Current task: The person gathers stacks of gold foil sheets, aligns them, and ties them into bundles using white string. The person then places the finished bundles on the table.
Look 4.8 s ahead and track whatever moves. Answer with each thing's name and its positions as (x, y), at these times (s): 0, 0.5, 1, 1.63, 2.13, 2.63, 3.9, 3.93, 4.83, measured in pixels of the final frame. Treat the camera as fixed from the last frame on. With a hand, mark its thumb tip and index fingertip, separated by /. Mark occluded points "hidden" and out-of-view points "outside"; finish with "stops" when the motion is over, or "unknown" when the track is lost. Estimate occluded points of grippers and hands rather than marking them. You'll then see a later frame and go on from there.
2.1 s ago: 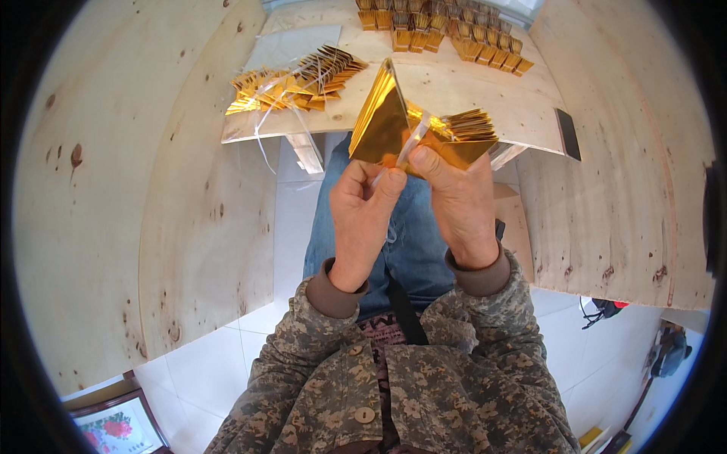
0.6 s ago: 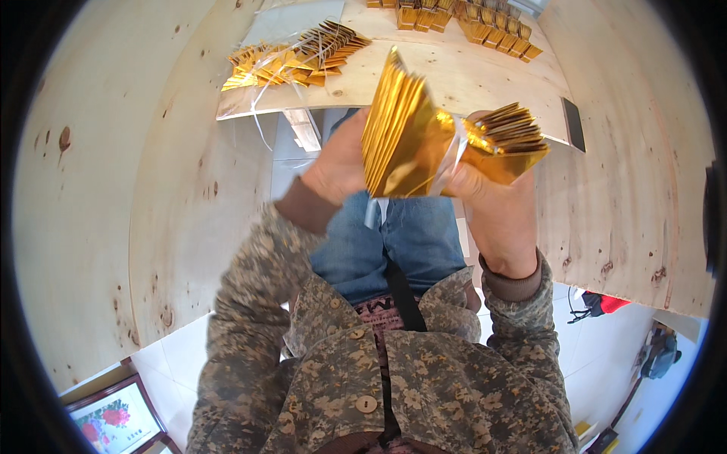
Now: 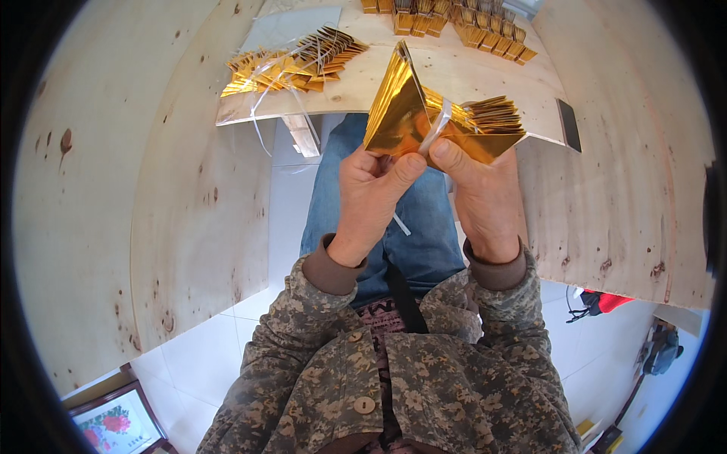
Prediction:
stack of folded gold foil sheets: (437, 123) (442, 123) (438, 122) (436, 123) (437, 123) (459, 119) (424, 211) (423, 213) (440, 187)
short white binding string: (437, 125) (442, 129) (438, 129) (436, 128) (437, 126) (454, 121) (421, 208) (420, 211) (449, 196)
left hand: (418, 160)/(415, 134) (427, 164)/(414, 134) (419, 160)/(413, 154) (419, 157)/(403, 183) (424, 157)/(409, 180) (436, 166)/(427, 169) (416, 190)/(415, 183) (416, 195)/(415, 188) (421, 198)/(432, 184)
right hand: (436, 140)/(442, 100) (444, 137)/(448, 99) (441, 139)/(443, 99) (440, 139)/(438, 105) (435, 137)/(438, 106) (447, 130)/(466, 114) (421, 217)/(433, 193) (421, 221)/(433, 198) (447, 202)/(444, 178)

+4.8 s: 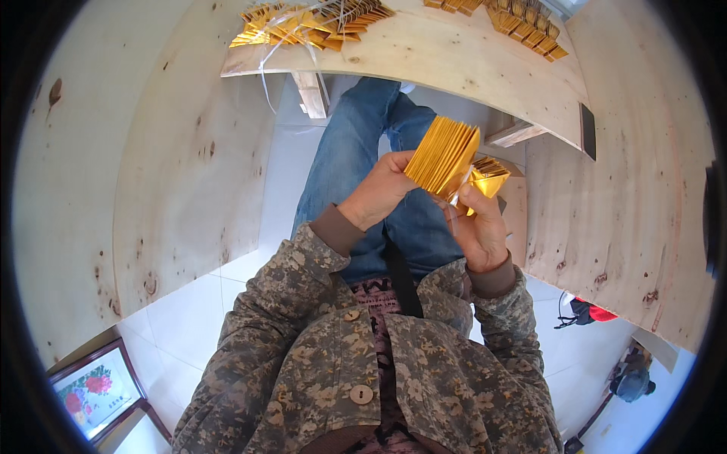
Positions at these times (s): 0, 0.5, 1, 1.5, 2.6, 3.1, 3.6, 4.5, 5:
stack of folded gold foil sheets: (457, 168) (449, 165) (441, 161) (440, 164) (431, 163) (436, 166) (434, 163) (419, 164) (425, 163)
short white binding string: (465, 179) (451, 165) (438, 159) (438, 163) (430, 165) (434, 168) (433, 165) hidden hidden
long white string: (278, 34) (278, 34) (278, 34) (278, 34) (284, 23) (276, 20) (258, 28) (244, 48) (255, 40)
left hand: (434, 176)/(447, 163) (439, 182)/(438, 163) (425, 172)/(431, 164) (428, 172)/(431, 171) (419, 168)/(428, 170) stops
right hand: (463, 186)/(461, 160) (453, 171)/(452, 157) (469, 168)/(453, 158) (479, 173)/(462, 169) (344, 8)/(340, 3) outside (313, 16)/(315, 15) (268, 39)/(270, 40) (285, 18)/(282, 19)

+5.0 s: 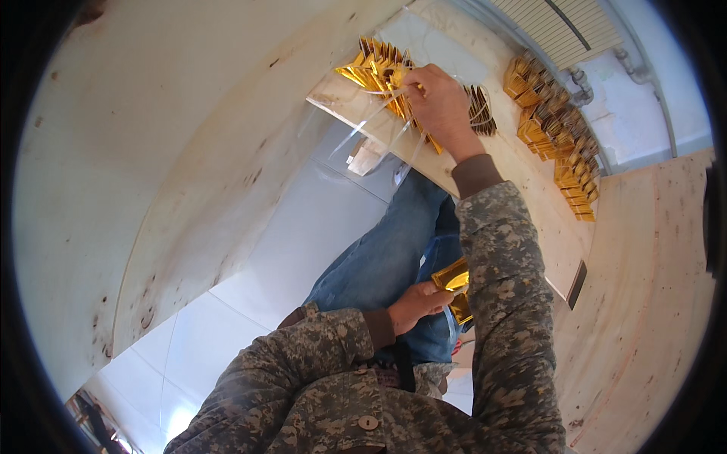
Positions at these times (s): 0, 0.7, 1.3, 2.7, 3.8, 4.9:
stack of folded gold foil sheets: (456, 288) (456, 287) (461, 293) (446, 287) (456, 291) (452, 303)
short white binding string: hidden hidden (458, 292) (444, 289) (454, 291) (450, 302)
long white string: (386, 102) (389, 86) (457, 93) (414, 13) (597, 92) (460, 343)
left hand: (452, 294)/(455, 290) (451, 293)/(453, 292) (449, 295)/(454, 290) (434, 291)/(438, 298) (444, 301)/(445, 295) (444, 305)/(441, 302)
right hand: (414, 86)/(410, 84) (406, 64)/(407, 63) (518, 28)/(517, 29) (416, 26)/(419, 30) (585, 92)/(579, 97) (482, 344)/(484, 345)

